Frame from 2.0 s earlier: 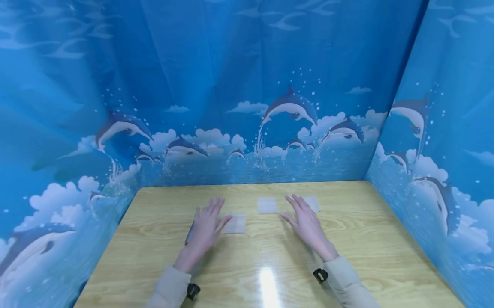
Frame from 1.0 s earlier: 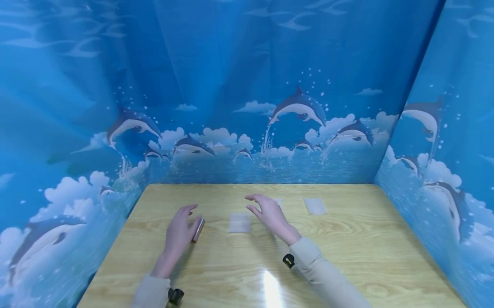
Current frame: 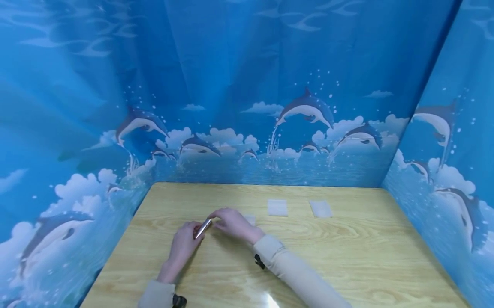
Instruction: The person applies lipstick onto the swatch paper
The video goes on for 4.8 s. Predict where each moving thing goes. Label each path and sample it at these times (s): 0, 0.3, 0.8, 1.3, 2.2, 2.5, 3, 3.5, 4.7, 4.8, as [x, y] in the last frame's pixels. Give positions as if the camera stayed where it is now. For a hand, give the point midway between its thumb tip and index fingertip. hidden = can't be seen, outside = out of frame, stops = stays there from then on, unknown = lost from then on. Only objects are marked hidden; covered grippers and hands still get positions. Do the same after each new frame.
rose-gold lipstick tube: [201, 233] [200, 233] [200, 234] [203, 229] [216, 224] [223, 223] [241, 222] [257, 225] [270, 231] [270, 231]
rose-gold lipstick cap: [208, 223] [209, 224] [212, 227] [217, 221] [236, 216] [245, 216] [264, 218] [280, 224] [292, 231] [293, 231]
left hand: [202, 232] [202, 232] [201, 234] [205, 228] [220, 223] [228, 222] [246, 223] [262, 226] [276, 232] [276, 233]
right hand: [210, 223] [208, 224] [210, 229] [212, 224] [229, 219] [236, 218] [255, 219] [271, 224] [280, 231] [280, 232]

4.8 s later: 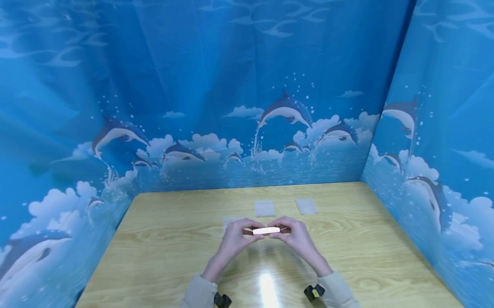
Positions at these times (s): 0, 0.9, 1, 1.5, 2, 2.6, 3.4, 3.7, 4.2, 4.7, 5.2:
rose-gold lipstick tube: [258, 231] [248, 227] [247, 227] [249, 227] [250, 226] [249, 226] [247, 227] [247, 226] [249, 225] [253, 224] [258, 222]
rose-gold lipstick cap: [280, 229] [299, 221] [301, 221] [316, 220] [319, 227] stops
left hand: [264, 232] [253, 227] [253, 227] [253, 227] [255, 227] [254, 226] [253, 225] [253, 225] [255, 224] stops
right hand: [268, 231] [293, 221] [296, 221] [312, 221] [316, 229] [317, 230] [309, 215] [302, 214] [285, 215] [268, 220] [265, 217]

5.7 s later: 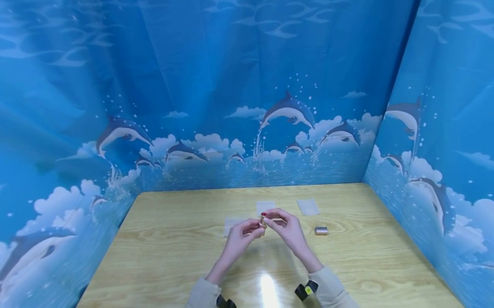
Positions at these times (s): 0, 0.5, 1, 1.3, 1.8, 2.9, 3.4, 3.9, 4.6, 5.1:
rose-gold lipstick tube: [262, 223] [264, 225] [264, 224] [263, 224] [263, 224] [265, 224] [266, 221] [266, 221] [264, 220] [245, 215]
left hand: [263, 226] [266, 228] [266, 230] [264, 231] [266, 229] [267, 232] [266, 227] [267, 227] [264, 223] [245, 218]

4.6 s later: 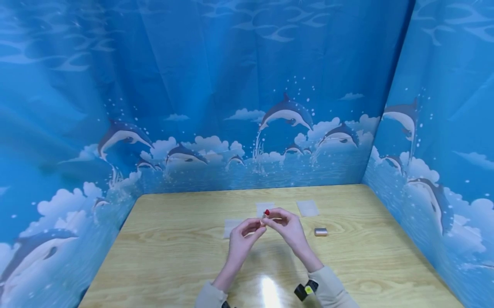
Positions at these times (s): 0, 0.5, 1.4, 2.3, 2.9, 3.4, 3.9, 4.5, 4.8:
rose-gold lipstick tube: [263, 221] [244, 215] [226, 218] [224, 223] [229, 223] [232, 227] [234, 227] [239, 224] [243, 222]
white square swatch paper: [230, 226] [230, 226] [230, 226] [236, 228] [249, 230] [258, 235] [260, 236] [262, 238] [264, 239]
left hand: [263, 224] [245, 219] [226, 221] [224, 223] [229, 223] [233, 226] [235, 227] [240, 223] [245, 220]
right hand: [264, 216] [262, 214] [241, 241] [244, 247] [256, 248] [265, 253] [270, 251] [273, 259] [272, 259]

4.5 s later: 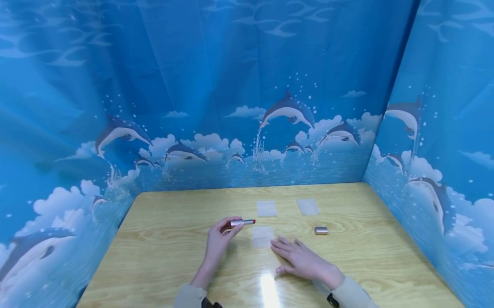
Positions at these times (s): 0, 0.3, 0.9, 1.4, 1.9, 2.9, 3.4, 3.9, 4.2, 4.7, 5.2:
rose-gold lipstick tube: [239, 223] [243, 221] [251, 217] [257, 221] [262, 225] [265, 227] [261, 228] [255, 228] [253, 228] [249, 228] [237, 221]
left hand: [241, 222] [246, 219] [252, 216] [259, 219] [266, 224] [270, 228] [265, 229] [259, 230] [257, 230] [253, 228] [239, 219]

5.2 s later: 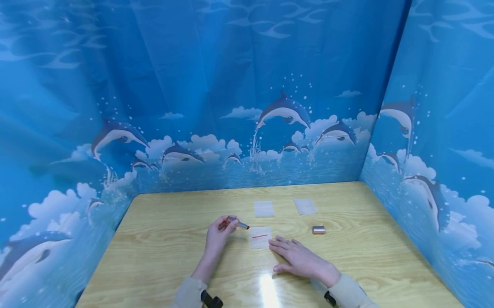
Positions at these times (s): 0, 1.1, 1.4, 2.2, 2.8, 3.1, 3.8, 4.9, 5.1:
rose-gold lipstick tube: [235, 222] [230, 225] [229, 225] [224, 225] [221, 224] stops
white square swatch paper: [261, 238] [260, 238] [257, 236] [245, 232] [238, 228] [236, 227] [233, 224] stops
left hand: [236, 220] [229, 222] [228, 221] [224, 222] [219, 221] stops

